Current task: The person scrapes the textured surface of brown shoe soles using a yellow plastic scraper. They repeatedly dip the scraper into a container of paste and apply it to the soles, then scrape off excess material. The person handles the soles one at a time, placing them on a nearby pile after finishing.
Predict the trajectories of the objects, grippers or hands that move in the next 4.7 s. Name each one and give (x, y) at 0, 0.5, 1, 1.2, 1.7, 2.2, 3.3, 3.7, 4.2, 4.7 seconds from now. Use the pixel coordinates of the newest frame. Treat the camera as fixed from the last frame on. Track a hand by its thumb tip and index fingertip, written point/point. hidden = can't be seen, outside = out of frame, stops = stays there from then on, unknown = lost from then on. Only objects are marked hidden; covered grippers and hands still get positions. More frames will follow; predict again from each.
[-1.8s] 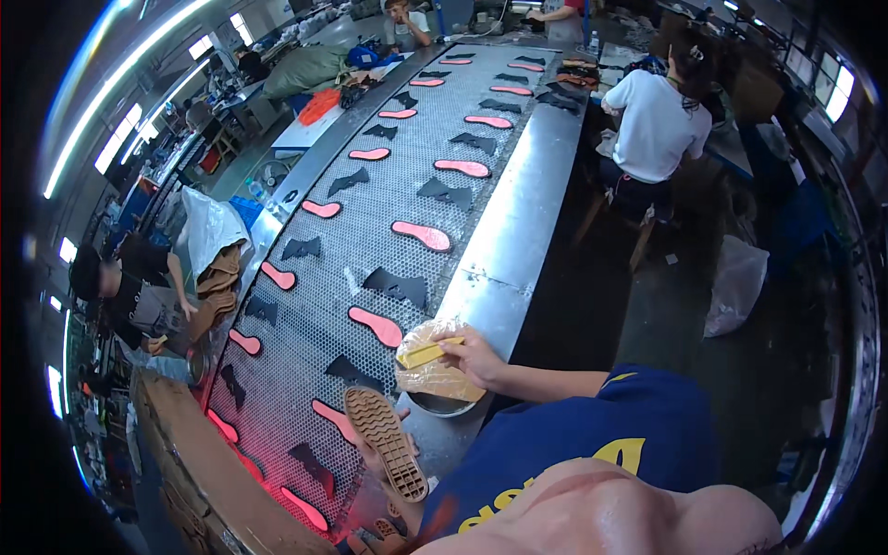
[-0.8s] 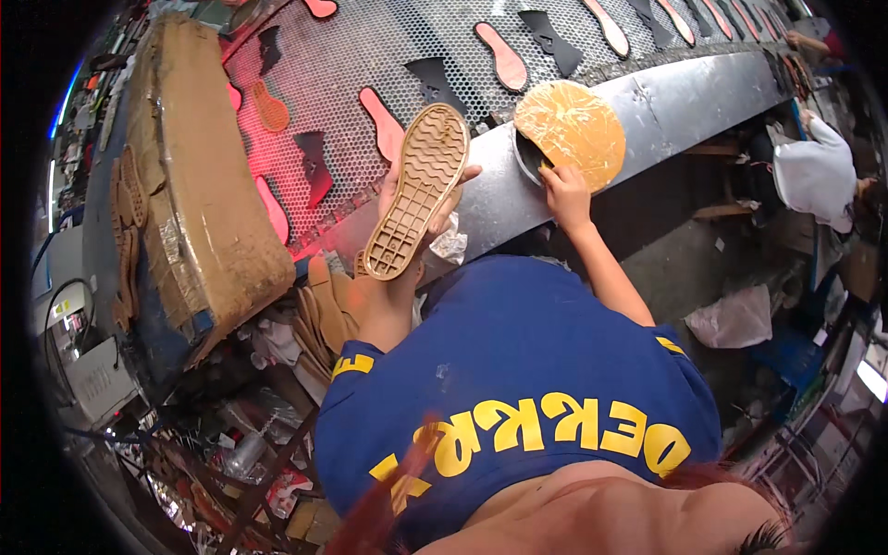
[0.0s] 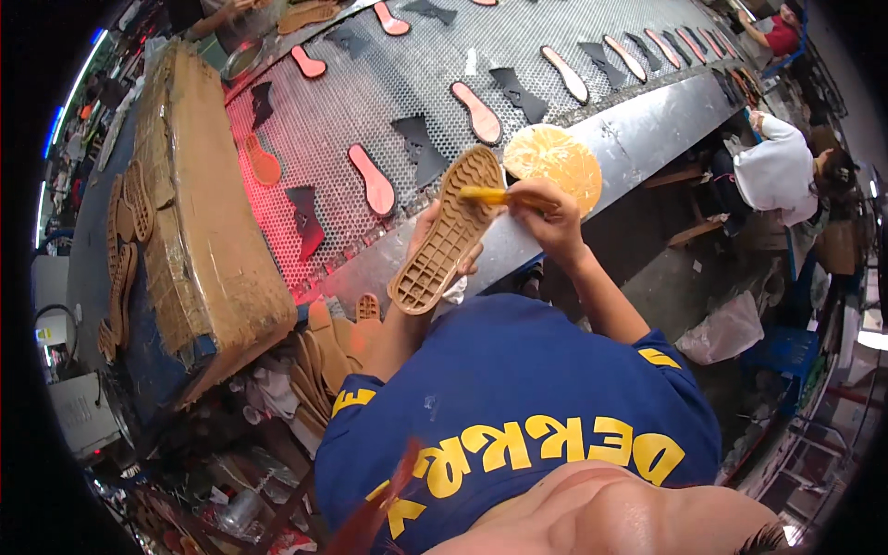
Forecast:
yellow plastic scraper brush: (499, 196) (506, 185) (469, 266) (505, 191) (511, 176) (579, 183) (583, 208) (552, 214) (533, 196) (542, 195)
brown rubber shoe sole: (448, 229) (446, 222) (439, 223) (453, 221) (479, 227) (486, 217) (360, 123) (336, 120) stops
brown rubber shoe sole: hidden (411, 262) (411, 262) (411, 262) (411, 262) (411, 262) (411, 262) (411, 262) (472, 231) (542, 178)
left hand: (434, 204)/(477, 203) (442, 195)/(486, 191) (444, 187)/(488, 185) (447, 192)/(489, 186) (455, 201)/(495, 206) (421, 206)/(447, 198) (342, 134)/(369, 120) (423, 273)/(396, 250) (437, 279)/(416, 275) (443, 231)/(442, 210)
right hand: (515, 205)/(510, 192) (518, 190)/(514, 180) (483, 267)/(475, 259) (514, 193)/(509, 184) (527, 182)/(522, 172) (588, 185)/(586, 178) (592, 201)/(589, 193) (557, 218)/(557, 208) (530, 204)/(529, 198) (554, 192)/(549, 187)

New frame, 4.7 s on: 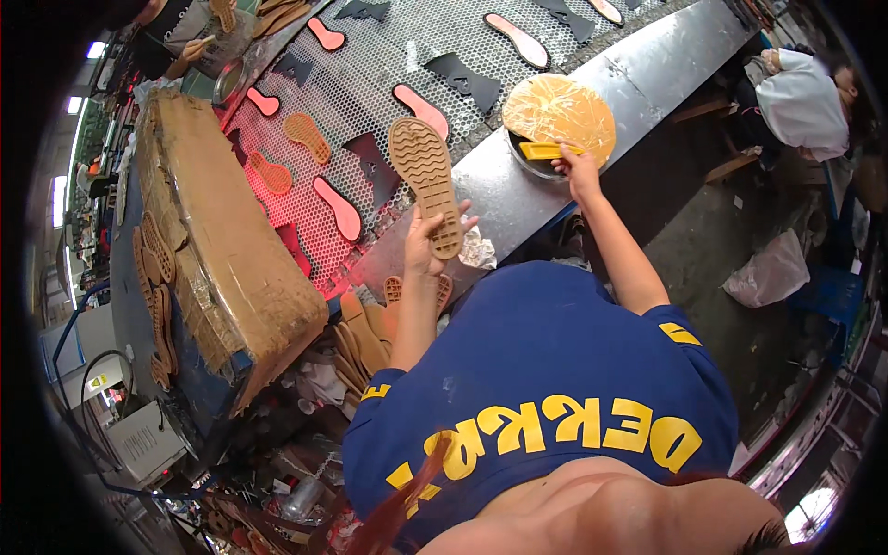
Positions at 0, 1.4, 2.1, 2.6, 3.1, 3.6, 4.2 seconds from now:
yellow plastic scraper brush: (548, 150) (489, 148) (480, 218) (485, 217) (488, 229) (500, 220) (554, 155)
brown rubber shoe sole: (429, 186) (411, 220) (432, 194) (450, 178) (460, 170) (512, 159) (419, 120)
left hand: (442, 209)/(439, 187) (426, 202)/(475, 184) (415, 188)/(465, 171) (414, 179)/(470, 162) (411, 165)/(478, 154) (439, 141)/(520, 163) (438, 182)/(421, 161)
right hand: (560, 145)/(554, 141) (504, 176)/(503, 159) (495, 247)/(493, 227) (501, 243)/(501, 226) (516, 245)/(519, 231) (542, 208)/(541, 205) (562, 155)/(555, 151)

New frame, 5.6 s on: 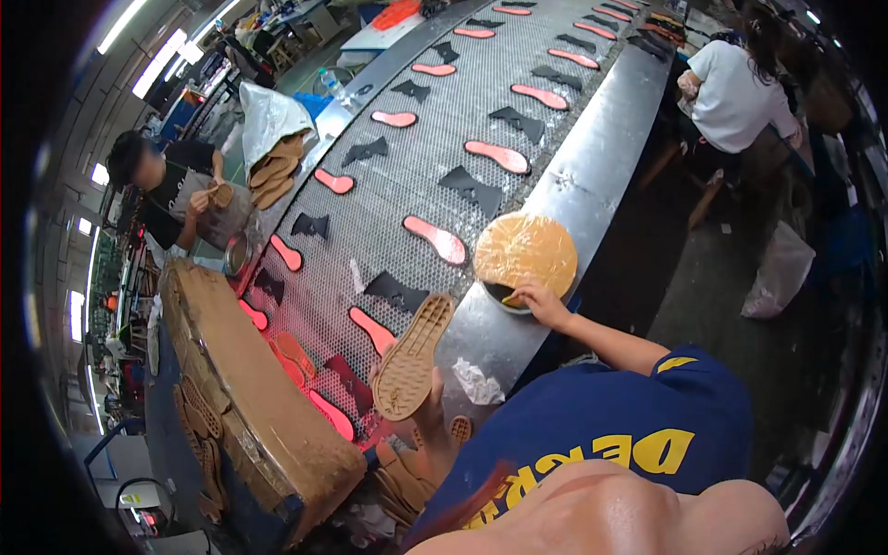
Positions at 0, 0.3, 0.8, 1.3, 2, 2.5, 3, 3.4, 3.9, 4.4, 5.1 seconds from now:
yellow plastic scraper brush: (515, 296) (518, 278) (443, 334) (420, 383) (406, 423) (404, 429) (410, 439) (422, 431) (380, 365) (385, 374) (409, 400)
brown rubber shoe sole: hidden hidden (399, 400) (403, 403) (402, 398) (408, 394) (422, 390) (423, 395) (393, 410) (403, 421) (414, 402)
right hand: (519, 297)/(515, 294) (543, 275)/(534, 272) (456, 354)/(461, 334) (436, 409)/(438, 388) (437, 455)/(428, 427) (439, 458)/(427, 431) (458, 463)/(439, 437) (467, 450)/(454, 426) (411, 363)/(397, 359) (408, 367)/(395, 370) (433, 393)/(413, 398)

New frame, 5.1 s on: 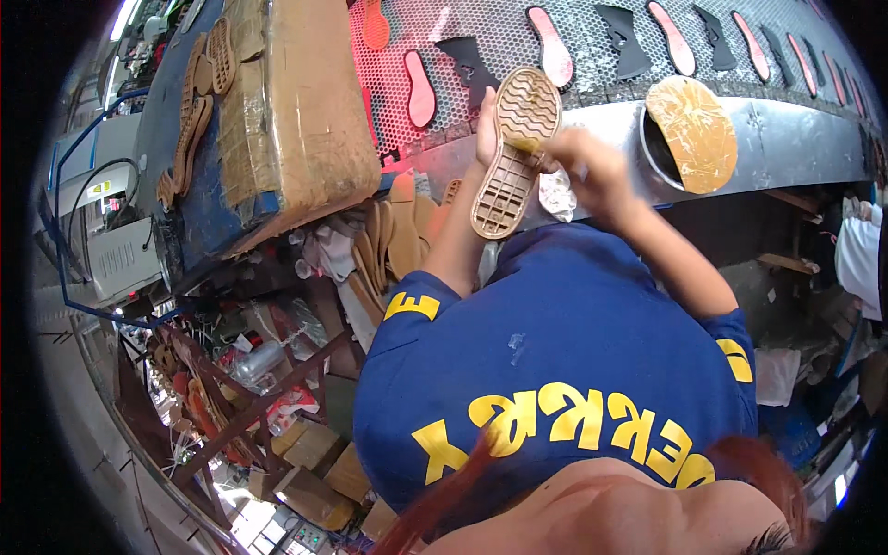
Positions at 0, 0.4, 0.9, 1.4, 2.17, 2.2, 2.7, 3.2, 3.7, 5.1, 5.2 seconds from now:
yellow plastic scraper brush: (530, 146) (713, 153) (701, 177) (668, 163) (659, 153) (660, 153) (647, 149) (670, 159) (664, 154) (626, 76) (631, 73)
brown rubber shoe sole: (515, 153) (504, 107) (476, 37) outside stops
brown rubber shoe sole: hidden hidden hidden hidden hidden hidden (413, 210) (475, 154) (537, 129) (556, 121) (559, 121)
left hand: (472, 89)/(539, 83) (455, 81)/(504, 70) (478, 95)/(455, 83) (488, 232)/(480, 186) (447, 259)/(422, 224) (446, 260)/(420, 226) (413, 224)/(411, 205) (437, 185)/(443, 178) (529, 187)/(538, 140) (516, 153)/(558, 135) (517, 161)/(557, 138)
right hand: (561, 160)/(543, 148) (731, 164)/(734, 154) (712, 183)/(711, 172) (676, 168)/(670, 159) (656, 155)/(657, 148) (656, 154)/(657, 147) (644, 149)/(647, 142) (673, 167)/(674, 156) (664, 159)/(663, 153) (627, 115)/(636, 96) (633, 110)/(641, 91)

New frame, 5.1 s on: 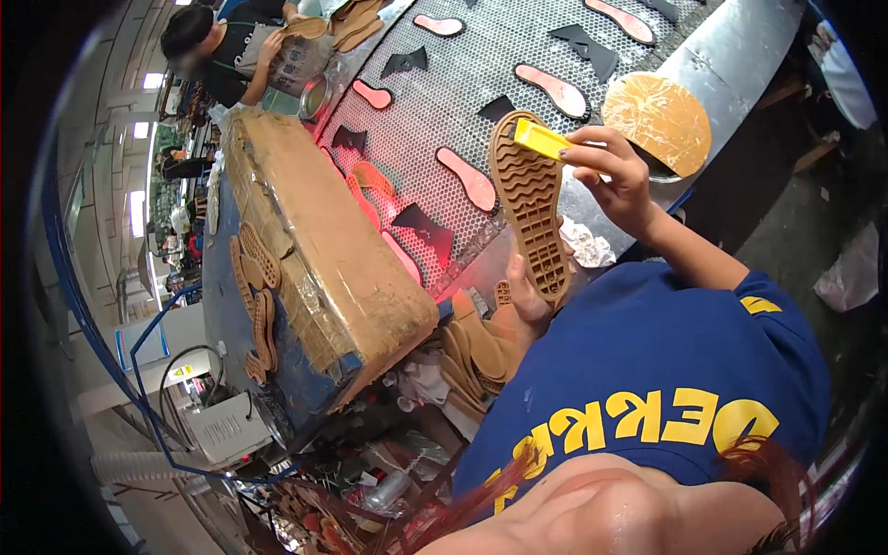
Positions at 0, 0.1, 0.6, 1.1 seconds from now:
yellow plastic scraper brush: (549, 143) (551, 138) (545, 155) (541, 254)
left hand: (514, 253)/(541, 217) (516, 260)/(541, 220) (511, 272)/(544, 223) (464, 256)/(521, 211)
right hand: (571, 174)/(567, 153) (571, 167)/(568, 146) (580, 188)/(572, 169) (577, 287)/(573, 269)

